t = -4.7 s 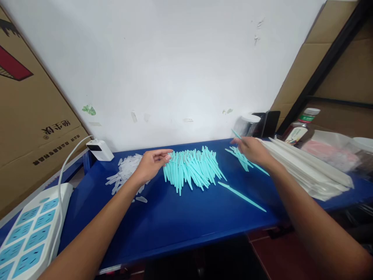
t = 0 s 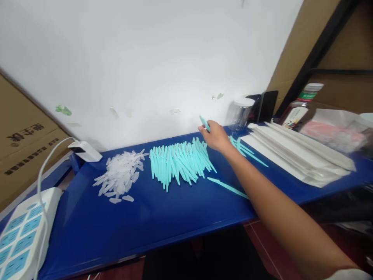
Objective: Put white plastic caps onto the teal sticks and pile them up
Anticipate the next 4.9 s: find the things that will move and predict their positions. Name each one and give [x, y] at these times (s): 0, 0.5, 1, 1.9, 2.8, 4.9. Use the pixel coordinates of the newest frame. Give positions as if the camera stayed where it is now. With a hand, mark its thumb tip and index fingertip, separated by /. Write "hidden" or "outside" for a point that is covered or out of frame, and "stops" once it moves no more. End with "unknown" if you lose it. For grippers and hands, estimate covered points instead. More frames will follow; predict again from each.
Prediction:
teal stick: [208, 128] [208, 131] [219, 128] hidden hidden hidden
teal stick: [232, 189] [232, 189] [232, 189] [232, 189] [232, 189] [194, 131]
white plastic cap: [202, 120] [202, 123] [214, 121] hidden hidden hidden
right hand: [201, 129]/[203, 131] [201, 131]/[203, 134] [216, 127]/[214, 131] [233, 140]/[239, 142] unknown

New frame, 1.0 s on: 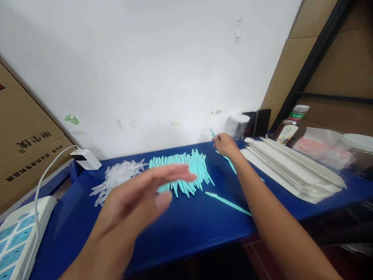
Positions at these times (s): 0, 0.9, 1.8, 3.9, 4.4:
teal stick: [230, 204] [230, 204] [230, 204] [194, 142] [186, 146]
left hand: [157, 181]/[167, 166] [146, 162]/[149, 159] [146, 163]/[150, 160] [163, 245]/[179, 196] [142, 172]/[142, 167]
right hand: [215, 139]/[213, 143] [231, 152]/[237, 154] unknown

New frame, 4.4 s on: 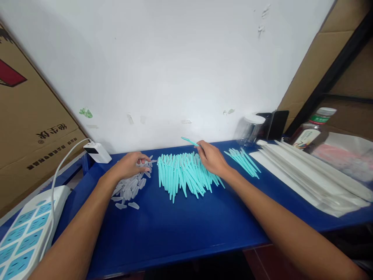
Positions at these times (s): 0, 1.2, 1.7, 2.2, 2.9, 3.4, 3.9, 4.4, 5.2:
teal stick: [196, 145] [186, 159] [188, 155] [233, 162] [227, 165] [227, 165] [227, 165] hidden hidden
bunch of teal sticks: hidden hidden hidden hidden hidden [189, 174] [193, 156] stops
teal stick: hidden hidden hidden hidden hidden hidden [186, 171] [180, 209] [180, 209]
white plastic cap: [145, 163] [166, 158] [174, 153] hidden hidden hidden hidden hidden hidden
white plastic cap: hidden hidden hidden hidden hidden [150, 161] [156, 155] [163, 153] [166, 156]
left hand: [150, 169]/[149, 164] [164, 157]/[164, 157] [165, 158]/[165, 152] [157, 165]/[159, 162] [153, 166]/[150, 167] [150, 165]/[147, 169] [157, 156]/[157, 159] [163, 155]/[164, 156] [163, 157]/[164, 160]
right hand: [199, 148]/[196, 150] [189, 157]/[189, 163] [194, 152]/[193, 157] [224, 150]/[231, 154] [172, 178]/[188, 178] [188, 178]/[197, 182] [193, 162]/[197, 165] [192, 157]/[197, 164] [194, 161]/[201, 164]

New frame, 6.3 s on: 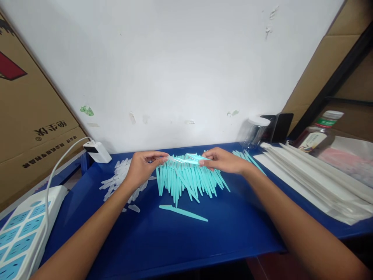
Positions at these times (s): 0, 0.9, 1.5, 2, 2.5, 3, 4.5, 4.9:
bunch of teal sticks: [197, 159] [194, 161] [192, 166] stops
white plastic cap: [172, 158] [170, 161] [173, 169] [173, 169] [173, 170] hidden hidden hidden
left hand: [168, 159]/[168, 156] [167, 156]/[164, 151] [174, 162]/[174, 160] [173, 163]/[173, 160] [174, 164]/[173, 161] [175, 166]/[175, 162] [170, 159]/[170, 159] [173, 165]/[173, 164]
right hand: [200, 166]/[206, 170] [196, 167]/[202, 171] [194, 172]/[200, 175] [194, 171]/[200, 175] [195, 173]/[200, 175] [194, 175]/[200, 177] [193, 174]/[204, 179] [194, 175]/[203, 179]

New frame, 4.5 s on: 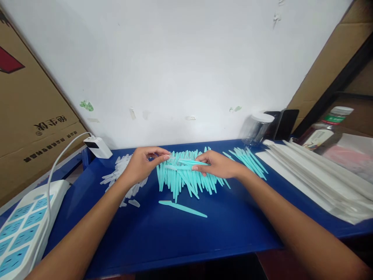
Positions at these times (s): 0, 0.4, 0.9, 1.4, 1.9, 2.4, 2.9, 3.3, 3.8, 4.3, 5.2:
bunch of teal sticks: [191, 163] [191, 164] [191, 166] [194, 156] [196, 156] [196, 159] [195, 159] [194, 159] [194, 159] [195, 158] [192, 158]
white plastic cap: [172, 157] [175, 160] [177, 163] hidden hidden hidden hidden hidden hidden hidden hidden
white plastic cap: hidden hidden hidden hidden hidden [155, 161] [167, 154] [162, 151] [169, 155] [172, 156] [176, 157]
left hand: [170, 155]/[170, 155] [172, 161]/[172, 159] [177, 164]/[176, 162] [161, 157]/[158, 157] [147, 184]/[144, 178] [157, 167]/[153, 167] [167, 159]/[169, 154] [166, 154]/[167, 151] [169, 155]/[168, 154] [171, 159]/[170, 156] [174, 159]/[173, 156]
right hand: [193, 170]/[204, 175] [193, 171]/[203, 175] [192, 174]/[202, 178] [194, 162]/[204, 168] [194, 157]/[204, 166] [194, 159]/[199, 162] [193, 158]/[198, 161] [193, 158]/[197, 161] [193, 158]/[197, 161] [195, 157]/[198, 160] [191, 158]/[198, 162]

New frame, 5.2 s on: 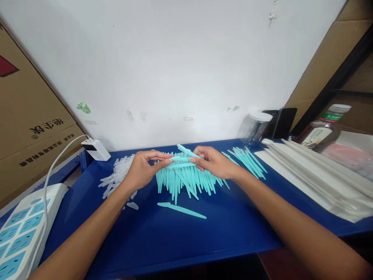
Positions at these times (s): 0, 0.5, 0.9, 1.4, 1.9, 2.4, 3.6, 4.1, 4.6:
bunch of teal sticks: [189, 159] [183, 162] [178, 172] [207, 148] [246, 155] [241, 163] hidden hidden hidden
teal stick: [182, 209] [182, 209] [182, 209] [182, 209] [182, 209] [182, 209] [188, 161] stops
white plastic cap: hidden hidden hidden hidden hidden hidden [155, 150] [162, 153] [166, 155]
left hand: [172, 161]/[172, 158] [172, 157]/[178, 157] [167, 157]/[181, 162] [173, 160]/[172, 149] [161, 155]/[159, 156] [141, 189]/[143, 182] [159, 151]/[159, 148] [163, 152]/[162, 151] [165, 153]/[164, 153]
right hand: [190, 159]/[196, 163] [184, 164]/[190, 169] [178, 180]/[186, 182] [203, 151]/[208, 158] [236, 152]/[244, 150] [188, 206]/[194, 196] [187, 168]/[192, 168] [187, 173]/[191, 171] [189, 171]/[193, 171]

